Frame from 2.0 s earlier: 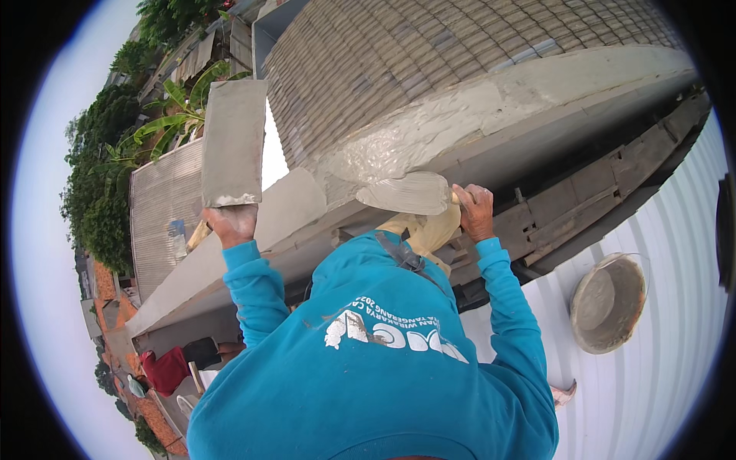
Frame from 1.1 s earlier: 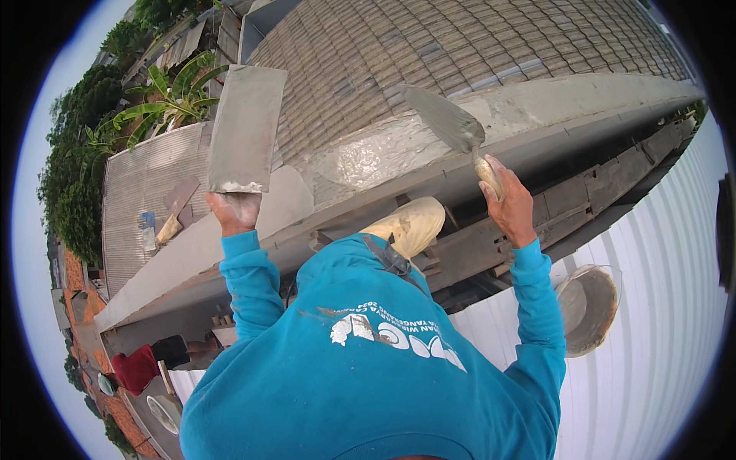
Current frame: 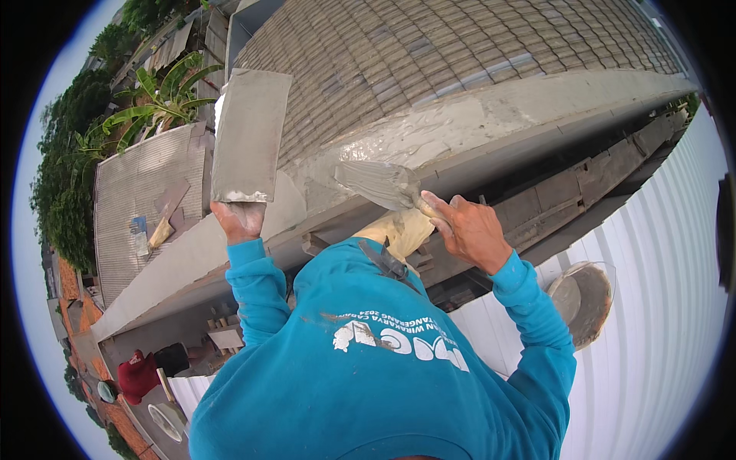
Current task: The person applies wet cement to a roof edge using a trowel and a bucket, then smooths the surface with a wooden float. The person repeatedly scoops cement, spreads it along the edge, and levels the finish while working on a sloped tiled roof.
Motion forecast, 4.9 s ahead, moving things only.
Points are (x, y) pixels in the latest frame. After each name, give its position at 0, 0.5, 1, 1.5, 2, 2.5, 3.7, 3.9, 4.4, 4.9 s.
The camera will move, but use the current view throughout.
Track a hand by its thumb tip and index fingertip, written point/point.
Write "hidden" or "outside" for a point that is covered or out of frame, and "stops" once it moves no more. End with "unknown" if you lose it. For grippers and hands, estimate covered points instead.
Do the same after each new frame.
rectangular plastering float with wooden handle: (250, 135) (240, 142) (233, 145) (236, 148) (243, 135) (245, 133) (252, 127) (299, 104) (502, 138) (527, 76)
pointed masonry trowel: (388, 187) (480, 127) (533, 116) (584, 147) (503, 111) (409, 158) (582, 153) (598, 183) (623, 299) (603, 291)
left hand: (214, 180)/(228, 159) (206, 190)/(221, 168) (203, 191)/(215, 172) (209, 189)/(221, 171) (209, 184)/(224, 162) (208, 180)/(225, 157) (210, 184)/(232, 156) (251, 137)/(273, 122) (465, 148)/(487, 152) (509, 87)/(509, 71)
right hand: (441, 224)/(430, 194) (519, 165)/(517, 141) (560, 145)/(562, 135) (604, 175)/(602, 170) (540, 134)/(535, 131) (453, 190)/(453, 170) (603, 184)/(603, 178) (615, 221)/(617, 213) (624, 354)/(628, 350) (592, 348)/(596, 342)

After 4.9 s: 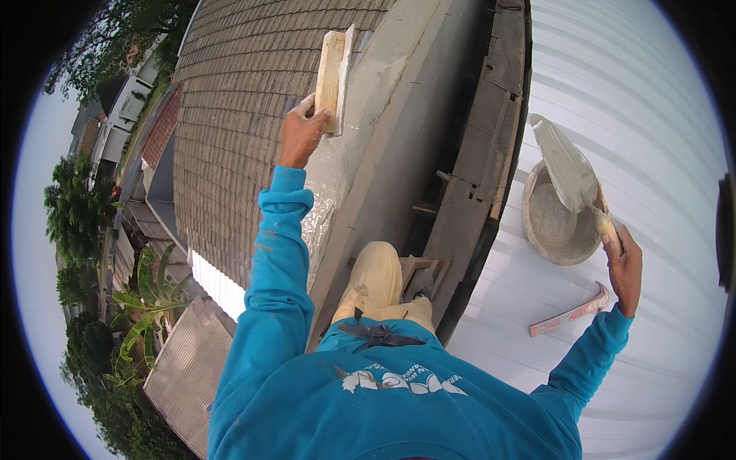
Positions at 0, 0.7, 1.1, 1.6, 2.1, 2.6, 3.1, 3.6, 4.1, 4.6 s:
rectangular plastering float with wooden handle: (335, 83) (394, 48) (392, 44) stops
pointed masonry trowel: (573, 176) (565, 222) (567, 228) (604, 223) (594, 220) (342, 153) (248, 273) (232, 293) (266, 278) (268, 293)
cement bucket with wire handle: (562, 213) (562, 213) (562, 213) (564, 209) (536, 201) (230, 238) (207, 303) (202, 330) (207, 363) (224, 400)
left hand: (325, 112)/(319, 95) (362, 44)/(375, 31) (379, 27)/(377, 11) (549, 174)/(538, 171) (513, 177)/(511, 160) (245, 210)/(233, 187) (203, 311)/(180, 304) (199, 349)/(185, 346) (209, 394)/(206, 395) (230, 431)/(226, 437)
right hand: (608, 236)/(608, 223) (589, 288)/(592, 277) (589, 298)/(591, 289) (621, 293)/(625, 281) (617, 297)/(620, 281) (446, 161)/(418, 127) (274, 252)/(259, 238) (264, 258)/(260, 244) (298, 242)/(286, 228) (323, 268)/(290, 264)

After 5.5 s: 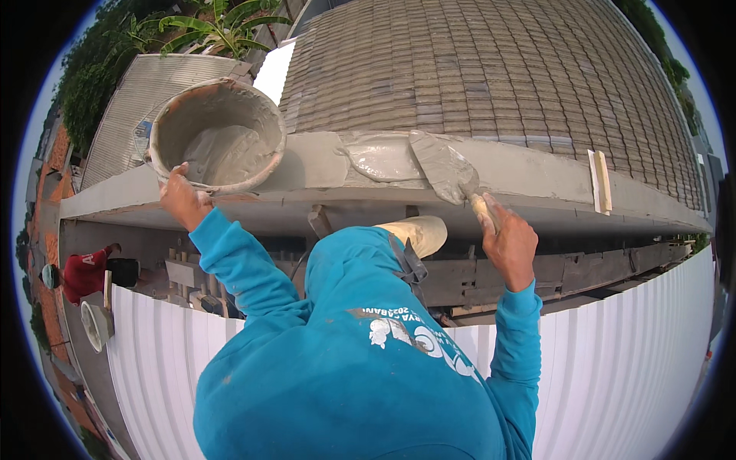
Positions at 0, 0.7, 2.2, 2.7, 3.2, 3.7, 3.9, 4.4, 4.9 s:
pointed masonry trowel: (449, 172) (517, 186) (377, 152) (423, 158) (383, 154) (443, 159) (486, 162) (544, 182) (561, 227)
left hand: (182, 163)/(175, 165) (178, 165)/(177, 159) (177, 171)/(169, 173) (180, 169)/(174, 172) (181, 164)/(170, 163) (175, 173)/(170, 172) (173, 175)/(172, 170) (170, 165)/(170, 162) (176, 183)/(170, 161)
right hand: (485, 220)/(489, 196) (538, 230)/(545, 216) (423, 172)/(424, 159) (464, 198)/(464, 174) (424, 190)/(426, 172) (474, 202)/(477, 179) (509, 208)/(515, 187) (558, 223)/(564, 210) (573, 267)/(576, 257)

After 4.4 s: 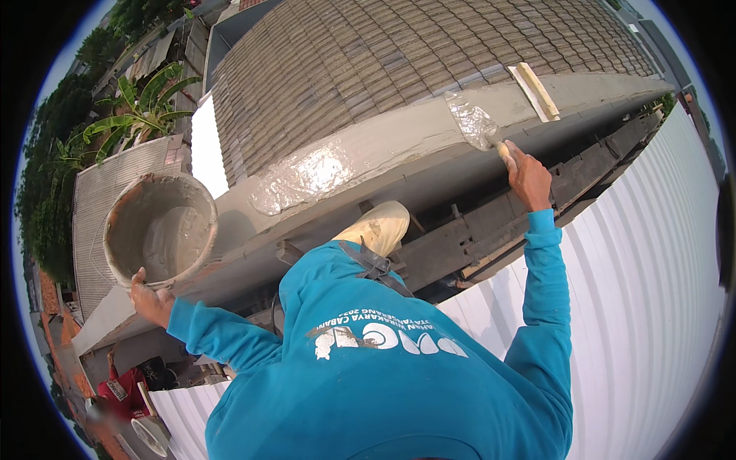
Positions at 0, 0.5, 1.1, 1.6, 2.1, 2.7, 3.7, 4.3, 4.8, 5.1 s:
pointed masonry trowel: (476, 124) (515, 159) (438, 137) (295, 187) (329, 149) (269, 233) (272, 205) (294, 197) (313, 151) (317, 161)
cement bucket with wire handle: (160, 231) (161, 231) (164, 227) (158, 237) (158, 242) (156, 247) (155, 254) (157, 248) stops
left hand: (139, 273)/(138, 270) (151, 286)/(137, 270) (140, 267)/(136, 270) (142, 275)/(138, 281) (143, 278)/(141, 285) (143, 283)/(139, 289) (142, 291)/(141, 300) (141, 286)/(139, 294) stops
right hand: (508, 158)/(509, 142) (545, 192)/(544, 180) (476, 167)/(475, 157) (348, 203)/(337, 180) (389, 169)/(374, 145) (315, 212)/(301, 204) (326, 192)/(310, 183) (355, 183)/(339, 173) (362, 167)/(362, 178) (360, 178)/(360, 195)

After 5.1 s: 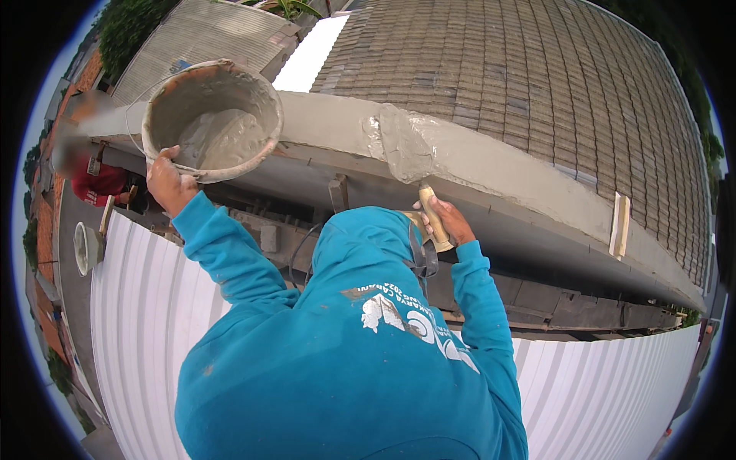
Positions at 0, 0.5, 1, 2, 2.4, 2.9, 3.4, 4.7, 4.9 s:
pointed masonry trowel: (407, 153) (436, 203) (474, 185) (513, 201) (567, 229) (582, 270) (601, 290) (613, 287) (563, 353)
cement bucket with wire handle: (213, 121) (214, 120) (217, 118) (210, 115) (209, 110) (213, 101) (262, 81) (590, 283) (580, 345)
left hand: (174, 147)/(168, 148) (173, 144)/(168, 146) (175, 143)/(167, 140) (170, 159)/(166, 136) (169, 161)/(166, 132) (169, 135)/(165, 121) (203, 101)/(200, 92) (567, 219)/(586, 197) (574, 297)/(595, 282)
right hand: (431, 197)/(419, 209) (461, 238)/(453, 247) (496, 247)/(501, 236) (521, 267)/(526, 232) (566, 282)/(574, 255) (571, 317)/(583, 295) (570, 343)/(594, 330) (605, 337)/(612, 324) (553, 395)/(560, 385)

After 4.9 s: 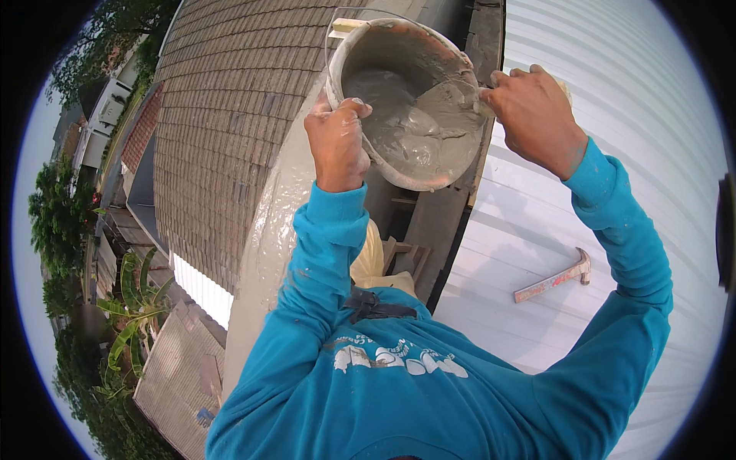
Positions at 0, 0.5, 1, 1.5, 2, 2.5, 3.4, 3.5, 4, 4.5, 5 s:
rectangular plastering float with wooden handle: (347, 26) (347, 26) (347, 26) (347, 26) (347, 26) (363, 35) (420, 67) (458, 98) (521, 150) (529, 158) (539, 162)
pointed masonry trowel: (451, 106) (543, 175) (558, 191) (552, 194) (551, 197) (552, 202) (555, 195) (555, 193) (569, 177) (561, 164) (571, 165)
cement bucket with wire handle: (406, 103) (552, 140) (565, 168) (547, 174) stops
left hand: (363, 109)/(353, 80) (520, 134)/(519, 105) (538, 163)/(538, 143) (520, 163)/(515, 162) (423, 60)/(414, 62) (383, 19)/(367, 27) (393, 77)/(406, 72) (441, 113)/(446, 96) (516, 169)/(517, 150) (528, 179)/(534, 167) (527, 170)/(540, 169)
right hand: (507, 115)/(495, 105) (561, 205)/(565, 188) (577, 230)/(579, 216) (578, 238)/(579, 223) (575, 240)/(576, 234) (574, 245)/(576, 237) (572, 243)/(577, 232) (573, 240)/(577, 231) (587, 243)/(593, 224) (570, 232)/(580, 200) (561, 236)/(578, 214)

